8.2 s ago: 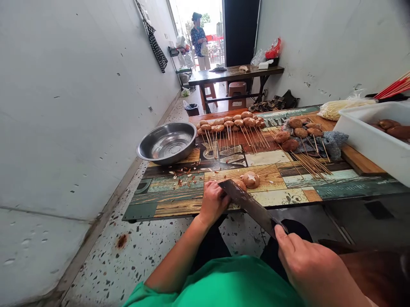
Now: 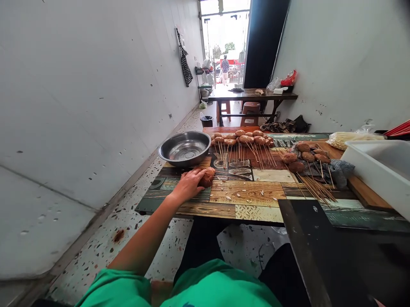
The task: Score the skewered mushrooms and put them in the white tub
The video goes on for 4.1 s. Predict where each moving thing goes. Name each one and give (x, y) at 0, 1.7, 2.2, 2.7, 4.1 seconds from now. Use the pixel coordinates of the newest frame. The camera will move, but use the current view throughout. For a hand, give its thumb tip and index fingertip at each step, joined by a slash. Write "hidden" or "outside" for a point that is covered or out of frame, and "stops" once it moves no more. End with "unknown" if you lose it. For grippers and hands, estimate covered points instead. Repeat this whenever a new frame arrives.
black cleaver with wooden handle: hidden hidden hidden (331, 254) (287, 229)
dark brown mushroom skewer: hidden (258, 199) (261, 189) (260, 188) (257, 188)
left hand: (202, 188)/(207, 171) (248, 196)/(261, 190) (255, 183)/(266, 186) (268, 199)/(262, 183) (251, 199)/(256, 191)

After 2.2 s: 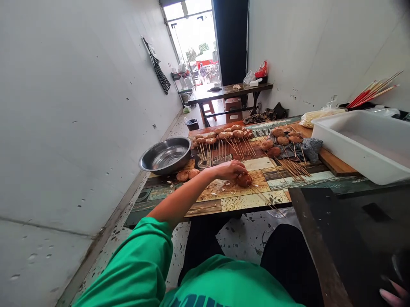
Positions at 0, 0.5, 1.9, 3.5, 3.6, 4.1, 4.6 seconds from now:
black cleaver with wooden handle: hidden (303, 222) (265, 210) (259, 202) (259, 206) (254, 211) (259, 212)
left hand: (236, 174)/(246, 175) (250, 187)/(242, 173) (234, 190)/(238, 181) (237, 193)/(242, 187) (237, 193)/(243, 189) (238, 194)/(242, 195) (238, 195)/(244, 194)

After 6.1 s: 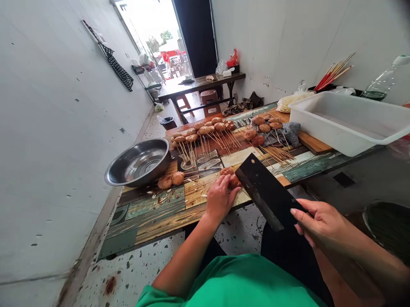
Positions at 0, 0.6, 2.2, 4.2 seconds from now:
black cleaver with wooden handle: (270, 196) (271, 192) hidden (292, 193)
left hand: (238, 188)/(234, 177) (235, 186)/(235, 177) (236, 184)/(237, 181) (235, 176)/(233, 179)
right hand: (286, 212)/(299, 225) (288, 203)/(295, 209) unknown

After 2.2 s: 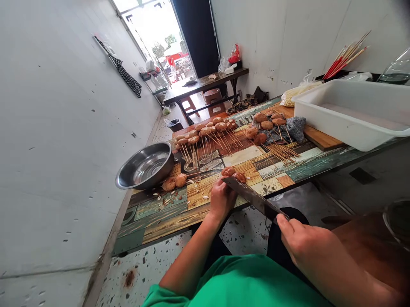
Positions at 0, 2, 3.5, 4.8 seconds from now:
black cleaver with wooden handle: hidden (294, 194) (258, 181) (259, 180)
left hand: (236, 185)/(238, 181) (235, 176)/(233, 180) (226, 176)/(231, 172) (230, 175)/(234, 174)

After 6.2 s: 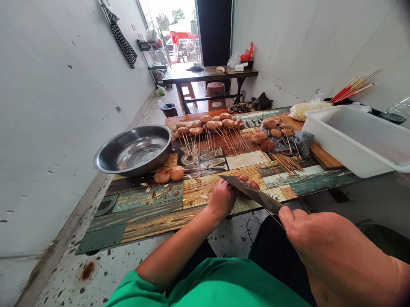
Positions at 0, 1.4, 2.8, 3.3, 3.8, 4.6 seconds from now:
black cleaver with wooden handle: (258, 196) (258, 177) hidden hidden (308, 227) (281, 213)
dark brown mushroom skewer: (248, 182) (248, 186) (247, 187) (247, 186) (249, 189) (240, 190)
left hand: (236, 186)/(242, 179) (239, 186)/(241, 184) (236, 177)/(235, 175) (210, 172)/(212, 174) (251, 201)/(251, 184) (242, 198)/(242, 187)
right hand: (304, 228)/(289, 233) (289, 202)/(290, 209) unknown

